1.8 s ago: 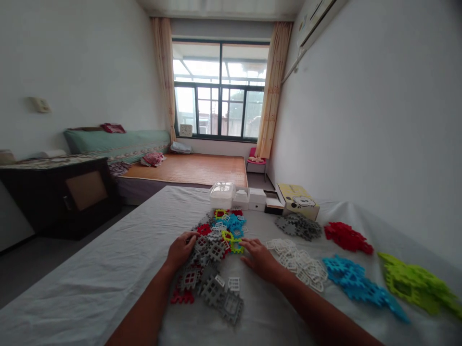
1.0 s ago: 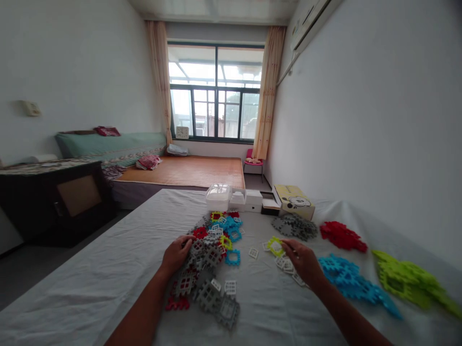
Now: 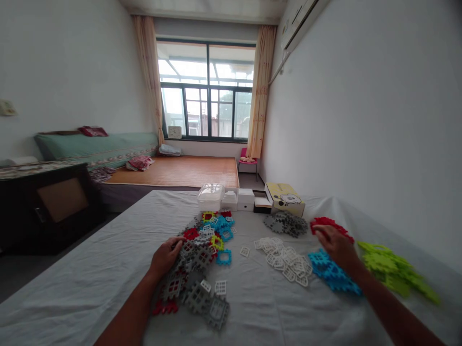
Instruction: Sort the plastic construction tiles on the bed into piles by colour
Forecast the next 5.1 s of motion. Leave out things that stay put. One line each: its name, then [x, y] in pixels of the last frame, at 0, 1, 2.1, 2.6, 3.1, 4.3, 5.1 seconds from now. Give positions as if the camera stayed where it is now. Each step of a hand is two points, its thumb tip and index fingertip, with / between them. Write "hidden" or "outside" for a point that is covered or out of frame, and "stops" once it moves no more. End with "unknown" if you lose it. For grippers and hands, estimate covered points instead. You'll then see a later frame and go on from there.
lime green frame tile: [217, 242] [216, 244] [284, 237] [381, 252] hidden hidden hidden
blue frame tile: [224, 258] [224, 258] [224, 258] [224, 258] [224, 258] [229, 258] [244, 255]
left hand: [182, 242]/[186, 241] [182, 243]/[187, 241] [183, 241]/[186, 239] [182, 241]/[184, 238] [182, 245]/[187, 242] [179, 245]/[183, 242] [194, 243]/[199, 244]
right hand: [319, 235]/[314, 230] [225, 256]/[221, 245] [289, 246]/[287, 245] [395, 257]/[396, 255] unknown

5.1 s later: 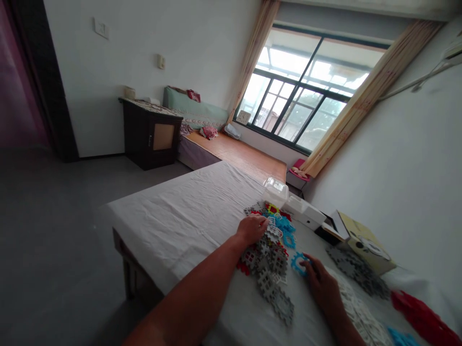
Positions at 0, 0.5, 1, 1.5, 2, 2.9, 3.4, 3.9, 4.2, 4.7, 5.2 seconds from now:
blue frame tile: [300, 263] [310, 260] hidden hidden hidden hidden hidden hidden hidden hidden hidden
grey lattice tile: hidden [277, 255] [277, 255] [279, 265] [291, 254] hidden hidden hidden hidden hidden hidden
grey square tile: hidden hidden hidden hidden hidden hidden hidden hidden [268, 239] [296, 243] [333, 249]
left hand: [269, 223]/[269, 226] [257, 211]/[256, 217] [257, 213]/[252, 219] [257, 215]/[253, 221] [265, 220]/[264, 222] [276, 247]/[278, 236] [277, 247]/[274, 236] [279, 247]/[270, 234] [277, 242]/[270, 233] [289, 238]/[287, 237] [284, 233]/[285, 232]
right hand: [306, 265]/[303, 256] [327, 267]/[323, 258] [408, 328]/[403, 313] [287, 277]/[283, 256] [313, 255]/[305, 251] [310, 261]/[301, 251] [297, 264]/[287, 257] [294, 263]/[285, 257] [294, 263]/[285, 256] [307, 255]/[305, 240] [343, 252]/[339, 250]

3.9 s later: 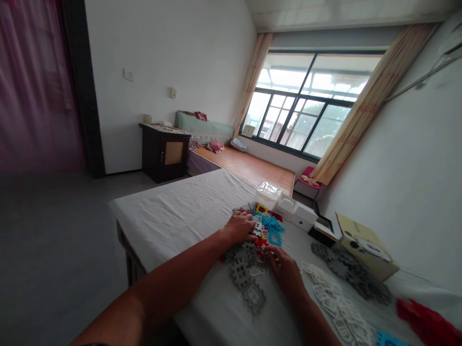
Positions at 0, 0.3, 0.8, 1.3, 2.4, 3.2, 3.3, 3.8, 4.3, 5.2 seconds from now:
grey square tile: hidden [250, 234] [271, 235] [317, 245] hidden hidden hidden hidden hidden hidden
grey square tile: hidden hidden hidden hidden [262, 249] [319, 246] [320, 246] hidden hidden hidden
small white window tile: [300, 268] [300, 268] [300, 268] [300, 268] [300, 268] [300, 268] [300, 268] [311, 270] hidden hidden
left hand: [259, 242]/[252, 230] [259, 237]/[253, 230] [263, 230]/[264, 231] [259, 225]/[262, 226] [263, 242]/[266, 238] [259, 241]/[260, 238] [259, 243]/[261, 240] [258, 244]/[261, 242] [257, 250]/[260, 245] [256, 246]/[259, 244]
right hand: [271, 255]/[265, 251] [271, 256]/[264, 250] [280, 246]/[282, 233] [325, 248]/[324, 248] [272, 251]/[267, 245] [334, 248]/[334, 243] [334, 249]/[330, 244] [305, 268]/[303, 265] [355, 273]/[360, 282] [353, 293]/[363, 315]

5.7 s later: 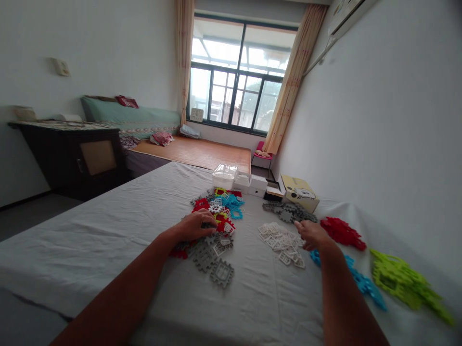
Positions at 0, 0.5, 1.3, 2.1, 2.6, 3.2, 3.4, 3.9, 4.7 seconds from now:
grey frame tile: hidden [216, 235] [229, 227] hidden hidden hidden hidden hidden hidden
grey frame tile: [224, 243] [224, 243] [224, 243] [224, 243] [227, 243] [259, 214] [285, 211] hidden hidden
left hand: [215, 232]/[218, 229] [210, 239]/[219, 231] [218, 224]/[222, 218] [219, 240]/[223, 232] [219, 251]/[229, 237] [217, 220]/[222, 217] [216, 219]/[220, 217] [216, 220]/[219, 220] [216, 221]/[221, 221]
right hand: [290, 224]/[295, 235] [244, 224]/[243, 226] [237, 224]/[238, 226] [233, 229]/[231, 232] [235, 228]/[233, 230] [265, 210]/[264, 210] [284, 205]/[286, 203] [300, 226]/[297, 225] [286, 243]/[285, 227]

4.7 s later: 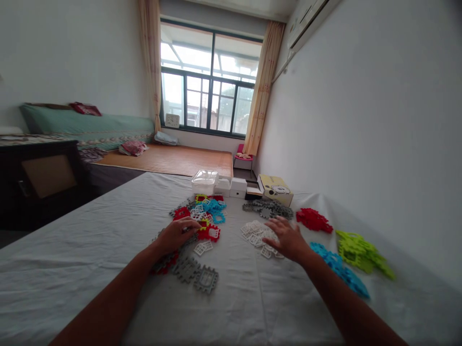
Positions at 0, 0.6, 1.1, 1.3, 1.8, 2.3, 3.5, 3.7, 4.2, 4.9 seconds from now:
red frame tile: [212, 233] [212, 233] [214, 234] [212, 234] [220, 224] [313, 213] hidden hidden hidden hidden
small white window tile: hidden hidden hidden hidden hidden hidden [204, 244] [204, 244] [206, 245] [253, 225]
left hand: [198, 229]/[202, 229] [197, 229]/[201, 229] [190, 226]/[195, 225] [191, 226]/[196, 225] [192, 227]/[196, 226] [191, 227]/[196, 226] [189, 229]/[194, 229] [188, 228]/[193, 227] stops
right hand: [266, 239]/[265, 224] [258, 232]/[257, 227] [213, 243]/[211, 230] [212, 245]/[209, 228] [225, 220]/[222, 218] [315, 208]/[315, 207] [244, 211]/[240, 206] [223, 223]/[217, 218] [209, 251]/[204, 240] [251, 221]/[249, 222]

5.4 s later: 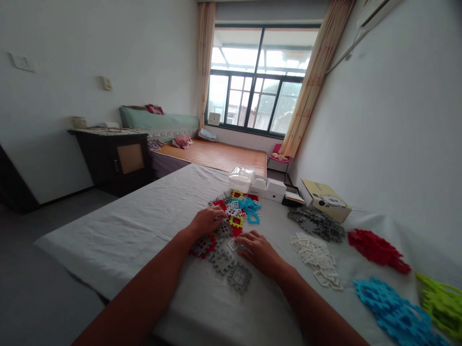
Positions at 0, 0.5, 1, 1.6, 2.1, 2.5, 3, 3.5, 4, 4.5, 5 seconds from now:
small white window tile: [238, 243] [250, 242] hidden hidden hidden hidden hidden hidden hidden hidden hidden
grey lattice tile: [224, 231] [224, 231] [224, 226] [236, 225] [240, 228] [308, 217] hidden hidden hidden hidden hidden
grey lattice tile: hidden hidden hidden hidden hidden hidden [216, 229] [219, 227] [244, 229] [305, 216] hidden
left hand: [224, 219]/[229, 219] [228, 222]/[230, 220] [231, 231]/[235, 224] [234, 216]/[235, 224] unknown
right hand: [241, 251]/[234, 242] [249, 245]/[245, 239] [271, 230]/[268, 230] [243, 238]/[240, 228] [250, 232]/[249, 232] [311, 214]/[313, 211] [282, 223]/[278, 216] [269, 231]/[262, 228] [249, 229]/[247, 226] [308, 215]/[310, 212] [278, 223]/[274, 219]

